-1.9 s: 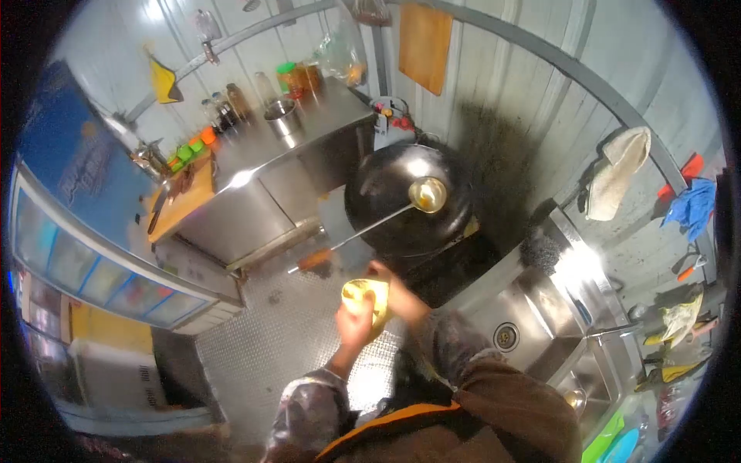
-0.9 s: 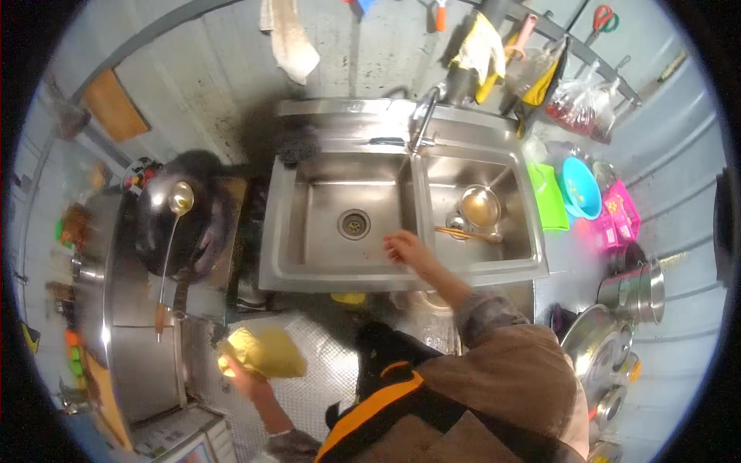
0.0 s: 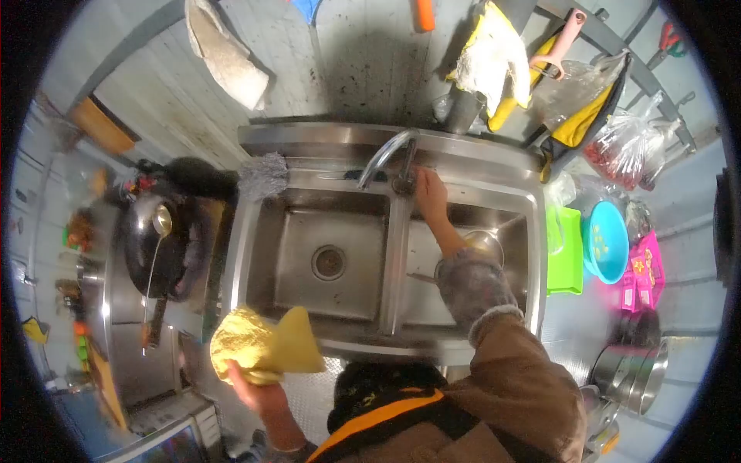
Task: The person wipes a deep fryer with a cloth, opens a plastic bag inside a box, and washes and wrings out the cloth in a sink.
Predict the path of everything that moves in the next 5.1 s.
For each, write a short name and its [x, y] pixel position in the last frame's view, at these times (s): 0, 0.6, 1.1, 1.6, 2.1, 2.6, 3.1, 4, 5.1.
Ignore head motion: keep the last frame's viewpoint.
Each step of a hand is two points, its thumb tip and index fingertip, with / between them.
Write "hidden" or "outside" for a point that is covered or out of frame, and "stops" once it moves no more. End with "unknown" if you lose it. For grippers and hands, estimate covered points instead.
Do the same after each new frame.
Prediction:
yellow cloth: [264, 345] [273, 312] [304, 311] [305, 317] [301, 316] [297, 315] [303, 318] [305, 320] [361, 226]
curved chrome faucet: [394, 147] [391, 156] [388, 139] [444, 129] [444, 136] stops
steel wool scrubber: [263, 176] [263, 176] [263, 176] [263, 176] [263, 176] [263, 176] [372, 211] [525, 193] [523, 204]
left hand: [225, 364]/[234, 342] [236, 327]/[246, 308] [304, 317]/[296, 309] [319, 321]/[308, 314] [319, 317]/[308, 312] [319, 317]/[309, 309] [321, 323]/[313, 312] [318, 320]/[308, 312] [342, 219]/[339, 214]
right hand: [421, 176]/[417, 172] [436, 191]/[432, 180] [364, 177]/[348, 175] [485, 168]/[486, 165] [473, 185]/[477, 182] [265, 204]/[256, 182] [380, 227]/[378, 196] [513, 208]/[523, 187] [368, 206]/[371, 200]

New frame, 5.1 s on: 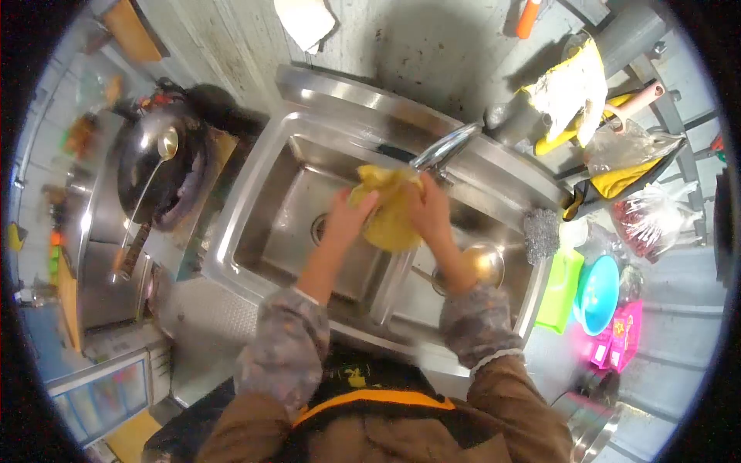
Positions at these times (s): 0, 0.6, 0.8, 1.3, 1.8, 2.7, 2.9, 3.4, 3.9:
yellow cloth: [389, 206] [382, 197] [380, 195] [388, 206] [374, 227] [343, 238] [336, 244] [315, 263] hidden
left hand: [372, 193]/[367, 186] [377, 188]/[378, 183] [379, 185]/[391, 185] [383, 200]/[376, 186] [363, 220]/[367, 214] [331, 232]/[335, 230] [356, 228]/[346, 222] [301, 241]/[317, 231] [409, 334]/[400, 321]
right hand: [404, 188]/[407, 183] [395, 176]/[390, 175] [390, 189]/[392, 181] [445, 197]/[448, 175] [479, 169]/[477, 168] [346, 249]/[352, 224] [343, 256]/[347, 231] [316, 278]/[308, 266] [317, 255]/[321, 273]

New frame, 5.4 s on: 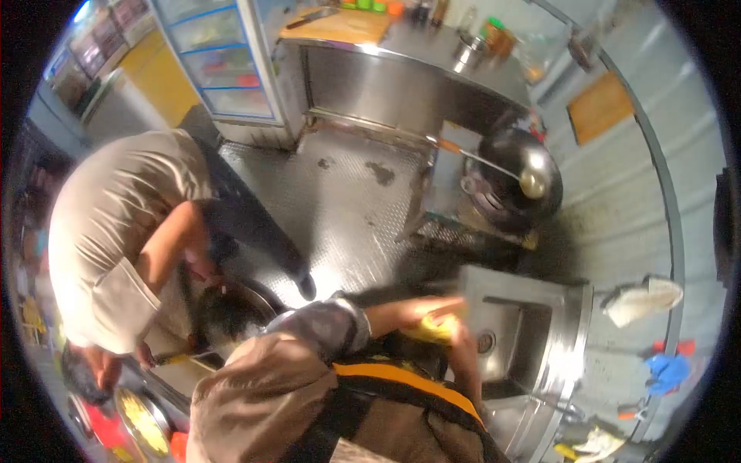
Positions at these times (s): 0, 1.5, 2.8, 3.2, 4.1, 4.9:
yellow cloth: [438, 326] [230, 70] [128, 75] [125, 57] [152, 23] [164, 4]
left hand: [454, 299]/[466, 314] [210, 59]/[213, 65] [123, 76]/[123, 79] [125, 62]/[132, 62] [148, 27]/[154, 24] [163, 1]/outside
right hand: [451, 324]/[444, 324] [249, 59]/[249, 59] [130, 68]/[130, 74] [126, 55]/[128, 56] [157, 14]/[153, 16] [170, 2]/[170, 3]

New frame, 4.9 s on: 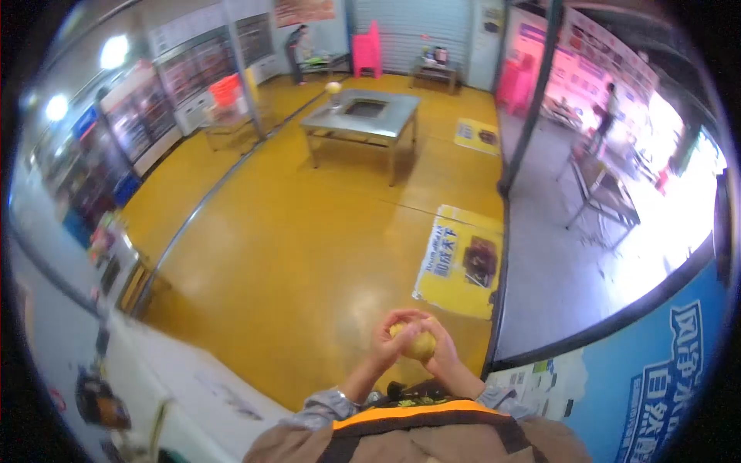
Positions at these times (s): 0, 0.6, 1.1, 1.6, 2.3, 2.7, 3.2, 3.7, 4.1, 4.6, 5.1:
yellow cloth: [415, 340] [533, 243] [560, 206] [580, 201] [613, 216] [634, 221] [661, 239] [667, 237] [672, 234] stops
left hand: [414, 329]/[415, 313] [522, 237]/[520, 244] [552, 197]/[553, 198] [578, 193]/[578, 197] [612, 213]/[613, 220] [633, 217]/[635, 221] [660, 237]/[661, 239] [664, 234]/[665, 237] [672, 237]/[671, 235] [666, 232]/[667, 234] [667, 226]/[669, 229]
right hand: [426, 322]/[419, 315] [539, 243]/[541, 241] [560, 203]/[562, 198] [585, 200]/[585, 202] [614, 210]/[616, 206] [632, 217]/[635, 213] [660, 237]/[663, 237] [669, 236]/[671, 234] [674, 234]/[675, 232] stops

